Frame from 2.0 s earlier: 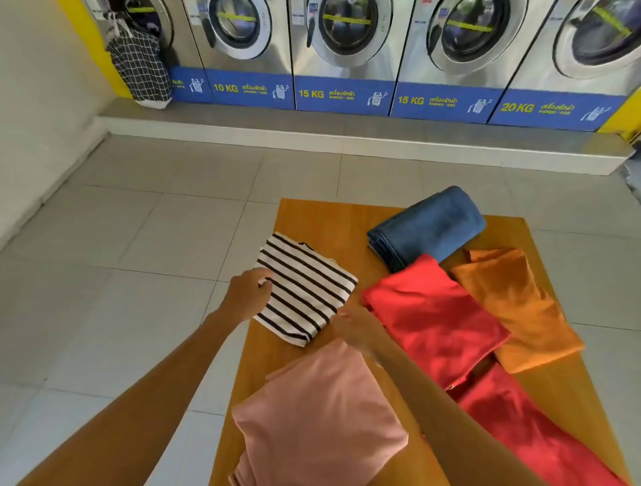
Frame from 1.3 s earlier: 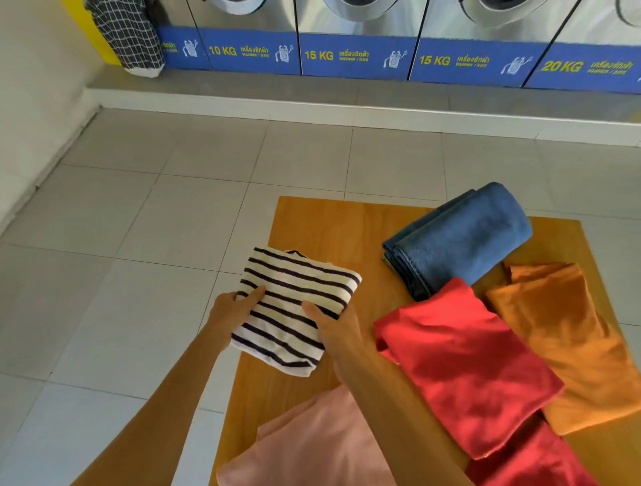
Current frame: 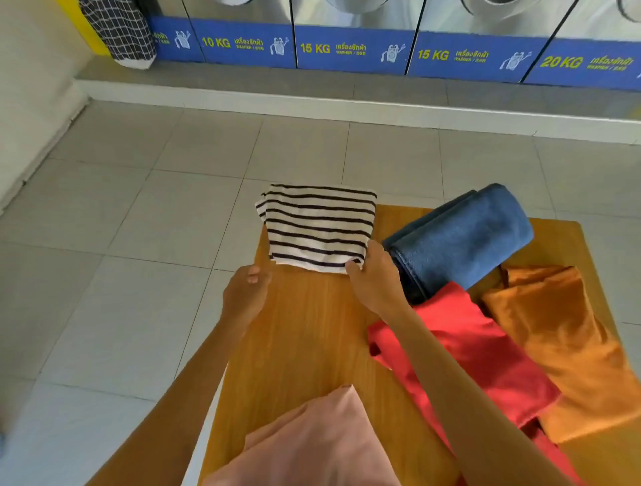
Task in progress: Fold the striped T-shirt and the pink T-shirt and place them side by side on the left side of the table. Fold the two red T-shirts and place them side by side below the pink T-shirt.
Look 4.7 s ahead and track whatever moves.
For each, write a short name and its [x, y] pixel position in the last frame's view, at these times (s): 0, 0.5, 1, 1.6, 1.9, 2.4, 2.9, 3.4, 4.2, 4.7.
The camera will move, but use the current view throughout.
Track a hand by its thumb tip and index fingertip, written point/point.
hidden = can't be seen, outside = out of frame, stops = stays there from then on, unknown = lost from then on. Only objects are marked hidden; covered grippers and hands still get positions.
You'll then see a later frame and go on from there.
pink T-shirt: [311, 448] [314, 474] [320, 479] [295, 321] [299, 320] [294, 329] stops
red T-shirt: [471, 361] [471, 361] [471, 361] [471, 361] [471, 361] [471, 361] [432, 449] [286, 458] outside outside
red T-shirt: [556, 456] [556, 456] [556, 456] [556, 456] [556, 456] [556, 456] [556, 456] [556, 456] [556, 456] outside
left hand: [266, 268]/[260, 267] [223, 463]/[210, 460] outside [255, 277]/[248, 295] [263, 286]/[252, 288] [397, 311]/[394, 287] [415, 440]/[397, 411] [244, 433]/[233, 434] [366, 479]/[367, 440] outside
right hand: [351, 261]/[358, 245] [361, 454]/[375, 432] [339, 472]/[359, 451] [335, 300]/[348, 293] [348, 326]/[358, 317] [500, 427]/[520, 423] [471, 440]/[475, 433] [331, 436]/[336, 417] outside outside

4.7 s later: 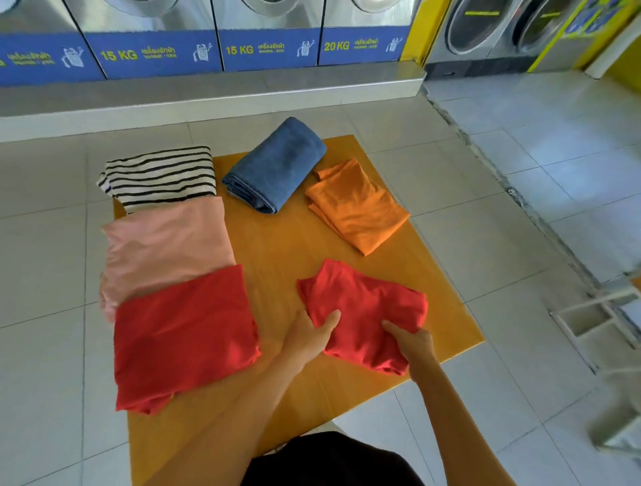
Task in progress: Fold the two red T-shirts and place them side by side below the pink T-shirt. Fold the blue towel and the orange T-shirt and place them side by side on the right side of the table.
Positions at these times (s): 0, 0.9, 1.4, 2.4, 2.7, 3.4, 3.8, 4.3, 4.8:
red T-shirt: [363, 316] [215, 409] [217, 441] [210, 422] [211, 419] [223, 426] stops
left hand: [339, 311]/[316, 315] [139, 415]/[146, 411] [148, 456]/[150, 467] [135, 451]/[128, 460] [136, 452]/[129, 458] [198, 344]/[176, 329] [271, 256]/[261, 245] [268, 184]/[254, 187] [263, 170]/[236, 174]
right hand: [380, 326]/[399, 333] [243, 376]/[241, 373] [254, 411]/[259, 412] [260, 380]/[271, 401] [258, 384]/[272, 401] [305, 334]/[299, 333] [346, 264]/[345, 259] [334, 171]/[335, 168] [310, 133]/[313, 146]

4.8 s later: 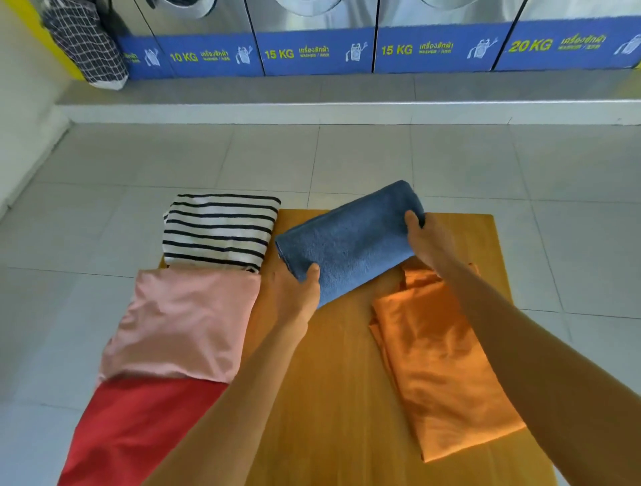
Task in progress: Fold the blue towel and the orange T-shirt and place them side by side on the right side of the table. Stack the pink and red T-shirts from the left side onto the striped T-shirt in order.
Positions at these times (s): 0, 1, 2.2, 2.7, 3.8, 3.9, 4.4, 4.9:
blue towel: [350, 241] [342, 227] stops
orange T-shirt: [446, 361] [446, 361] [336, 351] [337, 321] [336, 326] stops
left hand: [317, 260]/[287, 250] [339, 296]/[327, 288] [325, 371]/[309, 338] [324, 335]/[310, 303] outside/[133, 464] outside/[109, 472] [53, 450]/[65, 402] [102, 322]/[104, 309]
right hand: [411, 212]/[413, 226] [462, 252]/[464, 250] [353, 351]/[356, 317] [353, 321]/[357, 288] [204, 451]/[214, 414] [183, 460]/[196, 420] [176, 431]/[195, 399] [200, 339]/[229, 332]

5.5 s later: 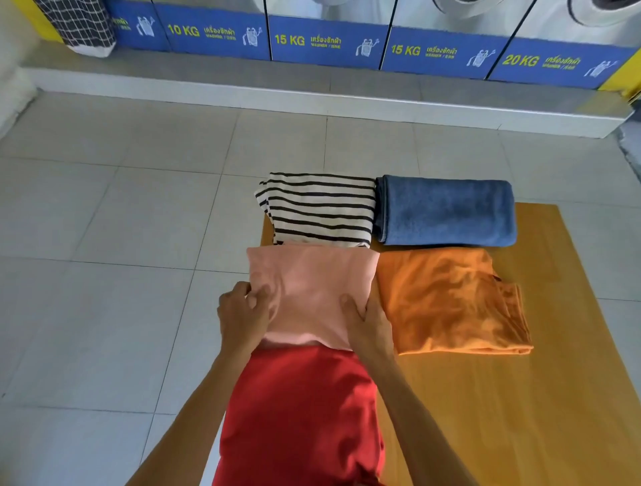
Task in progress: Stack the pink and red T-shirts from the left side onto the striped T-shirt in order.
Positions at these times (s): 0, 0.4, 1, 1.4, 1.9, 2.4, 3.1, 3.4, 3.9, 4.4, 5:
pink T-shirt: [311, 295] [310, 295] [309, 260] [318, 181] [322, 194] [317, 248] stops
red T-shirt: [301, 416] [301, 416] [301, 416] [301, 416] [301, 416] [301, 416] [301, 416] [301, 416] [302, 416] [300, 395] [324, 187]
left hand: [265, 287]/[259, 302] [262, 284]/[260, 295] [257, 237]/[269, 234] [279, 155]/[283, 160] [279, 163]/[281, 178] [287, 170]/[281, 143] [299, 210]/[290, 192] [260, 315]/[245, 299] [267, 402]/[252, 407] [245, 376]/[248, 380] [273, 175]/[275, 179]
right hand: [347, 295]/[354, 290] [347, 299]/[359, 279] [361, 246]/[351, 240] [372, 174]/[370, 180] [372, 205]/[370, 210] [344, 187]/[356, 157] [328, 200]/[340, 173] [359, 283]/[371, 268] [330, 401]/[340, 406] [358, 378]/[348, 380] [378, 164]/[374, 175]

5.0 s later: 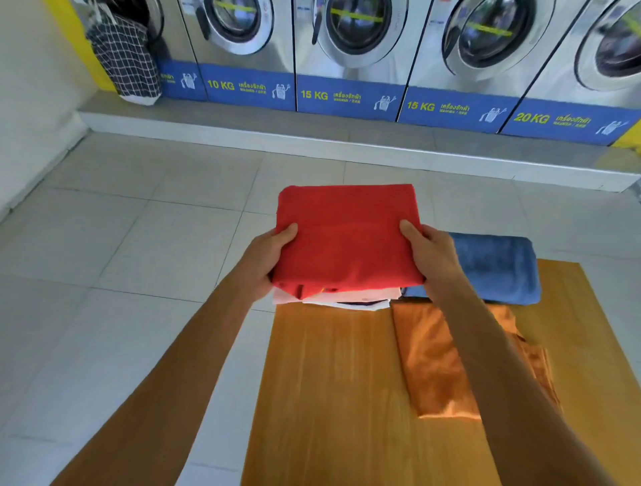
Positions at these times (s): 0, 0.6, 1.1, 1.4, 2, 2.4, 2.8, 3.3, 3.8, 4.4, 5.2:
red T-shirt: [347, 238] [344, 246] [349, 275] stops
red T-shirt: outside outside outside outside outside outside outside outside outside [347, 244] [342, 237]
left hand: [300, 227]/[300, 229] [292, 255]/[289, 252] [255, 393]/[254, 382] outside outside outside outside outside [294, 452]/[298, 457] [290, 192]/[290, 210] [291, 256]/[288, 237]
right hand: [399, 220]/[395, 230] [396, 242]/[390, 251] [423, 390]/[418, 389] outside outside outside outside outside [423, 484]/outside [417, 209]/[414, 223] [443, 328]/[442, 321]

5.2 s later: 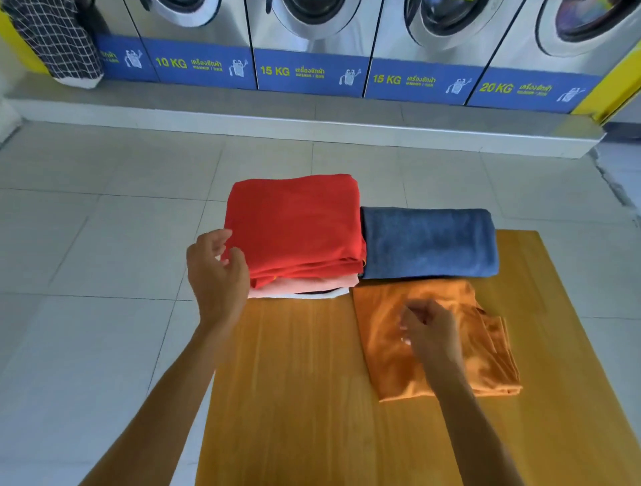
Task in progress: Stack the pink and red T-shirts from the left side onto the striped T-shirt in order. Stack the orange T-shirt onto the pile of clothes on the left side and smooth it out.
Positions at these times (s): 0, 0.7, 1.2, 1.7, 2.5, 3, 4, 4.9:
orange T-shirt: [433, 339] [359, 435] outside [374, 476] [356, 479] outside [344, 484] outside
left hand: [231, 249]/[227, 228] [308, 381]/[285, 355] outside/[283, 465] [328, 408]/[314, 376] [307, 437]/[293, 421] [309, 435]/[307, 424] [287, 485]/[272, 475] outside
right hand: [404, 312]/[404, 305] outside outside outside outside outside [421, 465]/[425, 459] outside/[428, 471]

